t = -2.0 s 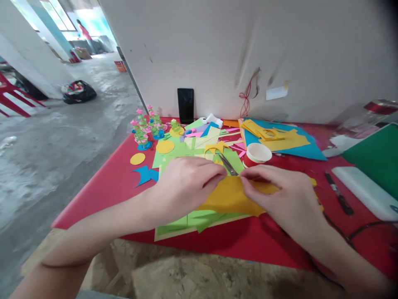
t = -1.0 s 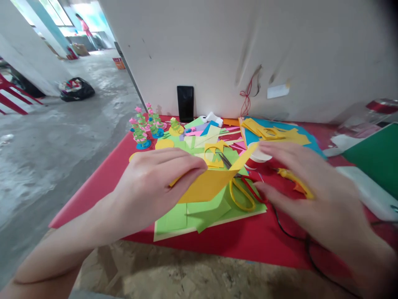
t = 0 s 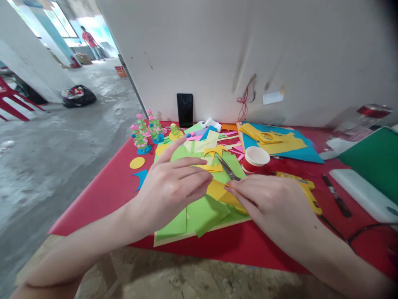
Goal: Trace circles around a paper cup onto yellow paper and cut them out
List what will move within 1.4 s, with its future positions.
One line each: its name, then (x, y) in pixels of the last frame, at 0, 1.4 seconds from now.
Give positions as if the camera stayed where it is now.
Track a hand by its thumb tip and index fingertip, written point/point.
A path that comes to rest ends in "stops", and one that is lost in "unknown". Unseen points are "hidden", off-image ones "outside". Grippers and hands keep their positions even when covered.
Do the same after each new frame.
yellow paper sheet: (221, 192) (214, 182)
right hand: (238, 188)/(233, 195) (243, 178)/(239, 180)

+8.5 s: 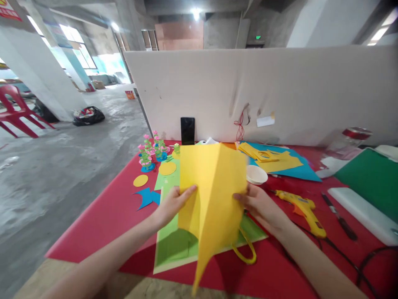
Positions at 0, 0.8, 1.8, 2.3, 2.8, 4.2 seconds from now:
yellow paper sheet: (213, 195) (223, 202) (262, 230) (273, 234) (243, 178) (212, 215)
yellow paper half sheet: hidden hidden hidden (176, 205) (183, 184) (214, 181)
right hand: (233, 195)/(230, 184) (263, 201)/(265, 194) (273, 208)/(273, 200) (276, 209)/(274, 202) (254, 171)/(254, 166) (218, 205)/(213, 207)

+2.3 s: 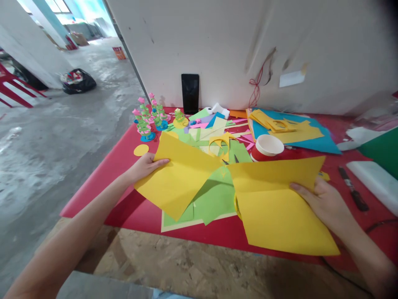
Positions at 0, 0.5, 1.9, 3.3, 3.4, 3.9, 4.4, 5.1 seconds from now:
yellow paper sheet: (281, 203) (257, 147) (221, 186) (248, 178) (248, 178) (252, 182) (244, 189) (233, 222)
yellow paper half sheet: (179, 174) (186, 153) (226, 148) stops
left hand: (170, 162)/(164, 168) (167, 153)/(171, 165) (218, 172)/(220, 174) (216, 153)/(215, 150) (220, 161)/(220, 157) (220, 165)/(211, 172) (217, 152)/(202, 174) (251, 192)/(229, 202)
right hand: (289, 181)/(287, 174) (273, 138)/(272, 133) (229, 176)/(222, 178) (278, 169)/(280, 158) (279, 170)/(282, 166) (294, 164)/(301, 191) (286, 168)/(280, 177) (254, 179)/(256, 192)

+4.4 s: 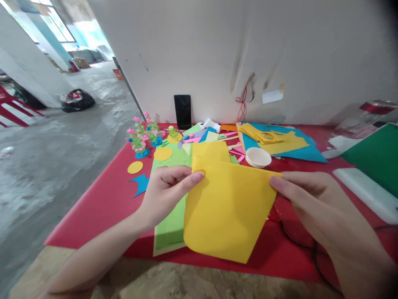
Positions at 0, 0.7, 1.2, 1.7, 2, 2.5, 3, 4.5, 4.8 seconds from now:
yellow paper sheet: (227, 208) (220, 242) (228, 228) (231, 241) (214, 234) (224, 223) (225, 208) (252, 231) (225, 239)
left hand: (201, 173)/(190, 193) (236, 210)/(217, 221) (209, 209)/(201, 222) (214, 218)/(202, 233) (193, 210)/(182, 225) (209, 212)/(215, 209) unknown
right hand: (263, 185)/(260, 194) (238, 196)/(240, 209) (261, 195)/(252, 187) (243, 210)/(240, 218) (285, 197)/(284, 197) (240, 210)/(232, 219) (241, 208)/(236, 218) (268, 190)/(261, 198) (239, 201)/(227, 215)

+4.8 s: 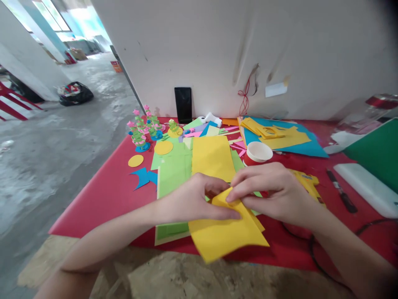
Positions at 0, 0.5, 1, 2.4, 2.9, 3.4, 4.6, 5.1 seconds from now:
yellow paper sheet: (225, 228) (225, 189) (228, 194) (224, 192) (226, 216) (216, 267) (227, 229) (226, 226)
left hand: (238, 218)/(233, 207) (223, 186)/(217, 183) (221, 197)/(223, 191) (228, 187)/(218, 187) (225, 190)/(218, 193) (235, 245)/(227, 242) (216, 211)/(223, 206) (207, 209)/(215, 213)
right hand: (240, 192)/(228, 205) (252, 193)/(253, 180) (256, 191)/(255, 192) (249, 190)/(249, 190) (252, 196)/(251, 196) unknown

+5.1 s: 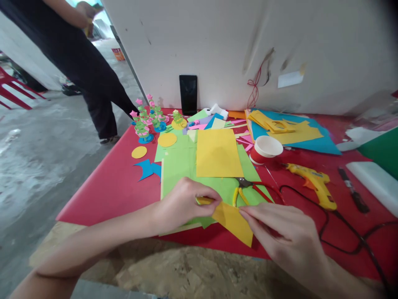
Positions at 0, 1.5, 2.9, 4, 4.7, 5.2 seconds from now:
yellow paper sheet: (233, 221) (187, 210) stops
yellow paper half sheet: (218, 153) (216, 152) (249, 175) (242, 171) (252, 238) (241, 226)
left hand: (213, 203)/(221, 207) (200, 162)/(202, 148) (244, 187)/(251, 164) (207, 167)/(214, 161) (203, 195)/(243, 204) (244, 194)/(238, 199)
right hand: (249, 211)/(244, 223) (226, 154)/(229, 147) (271, 174)/(280, 156) (290, 172)/(290, 152) (242, 196)/(238, 199) (240, 194)/(237, 203)

